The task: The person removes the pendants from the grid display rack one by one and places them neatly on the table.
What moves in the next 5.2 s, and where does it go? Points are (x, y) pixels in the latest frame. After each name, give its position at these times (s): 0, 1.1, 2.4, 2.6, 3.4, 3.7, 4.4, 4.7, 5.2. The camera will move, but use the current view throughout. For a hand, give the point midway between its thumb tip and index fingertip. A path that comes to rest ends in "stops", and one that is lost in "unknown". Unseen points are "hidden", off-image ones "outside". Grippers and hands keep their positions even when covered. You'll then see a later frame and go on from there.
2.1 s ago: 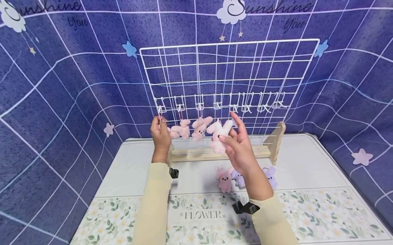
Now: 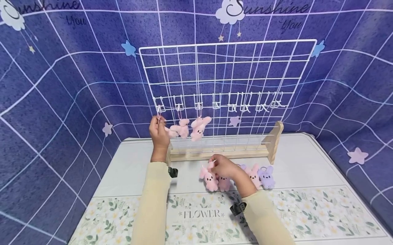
pink plush bunny pendant: (199, 129) (199, 129) (197, 128) (199, 129) (206, 122) (209, 123) (207, 135) (208, 136) (201, 145)
right hand: (206, 167) (204, 158) (198, 130) (198, 130) (203, 124) (206, 125) (208, 126) (208, 129) (201, 138)

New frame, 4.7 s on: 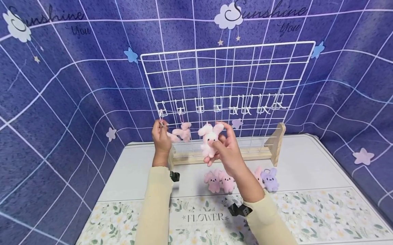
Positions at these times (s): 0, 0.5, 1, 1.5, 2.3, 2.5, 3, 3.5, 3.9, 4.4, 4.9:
pink plush bunny pendant: (210, 140) (203, 148) (200, 157) (198, 166) (199, 176) (200, 178) (201, 181) stops
right hand: (209, 132) (202, 141) (199, 154) (197, 160) (196, 169) (197, 172) (198, 175) (198, 173) (198, 172) (196, 167) (185, 149)

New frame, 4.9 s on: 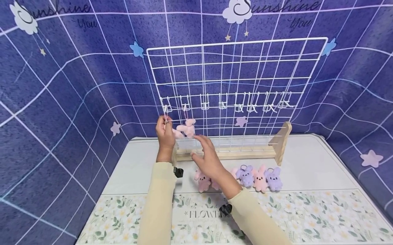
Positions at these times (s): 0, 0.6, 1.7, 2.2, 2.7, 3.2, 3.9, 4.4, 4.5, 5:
pink plush bunny pendant: (189, 129) (186, 127) (185, 130) (186, 133) (190, 132) (194, 130) (197, 136) (195, 143) (195, 142) (193, 148)
right hand: (188, 145) (177, 143) (178, 140) (185, 136) (190, 133) (193, 132) (201, 128) (197, 134) (197, 135) (194, 140)

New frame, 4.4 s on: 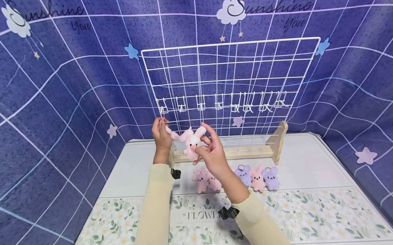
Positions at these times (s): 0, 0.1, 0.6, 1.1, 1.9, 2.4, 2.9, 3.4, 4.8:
pink plush bunny pendant: (192, 144) (192, 143) (189, 150) (189, 155) (189, 165) (189, 168) (190, 174) (189, 179) (190, 182)
right hand: (194, 135) (193, 136) (190, 141) (189, 147) (189, 156) (188, 159) (187, 166) (187, 171) (182, 154)

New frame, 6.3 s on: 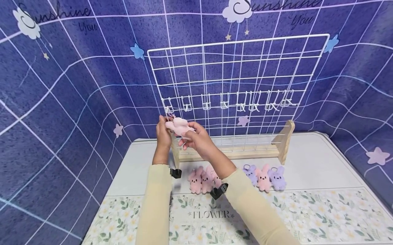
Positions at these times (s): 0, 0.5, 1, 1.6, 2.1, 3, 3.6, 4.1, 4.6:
pink plush bunny pendant: (180, 127) (182, 122) (187, 123) (193, 128) (192, 136) (187, 145) (185, 154) (186, 157) (186, 162)
right hand: (180, 130) (182, 126) (183, 124) (191, 127) (191, 127) (183, 143) (182, 150) (184, 153) (183, 154)

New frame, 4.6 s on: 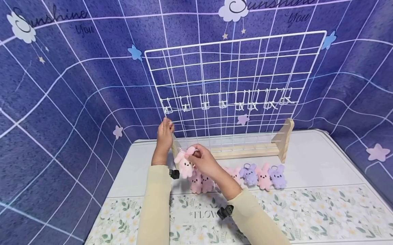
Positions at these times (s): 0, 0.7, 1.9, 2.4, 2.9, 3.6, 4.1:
pink plush bunny pendant: (185, 163) (186, 170) (185, 180) stops
right hand: (183, 155) (185, 163) (182, 172) (187, 173) (191, 175) (192, 176) (192, 170)

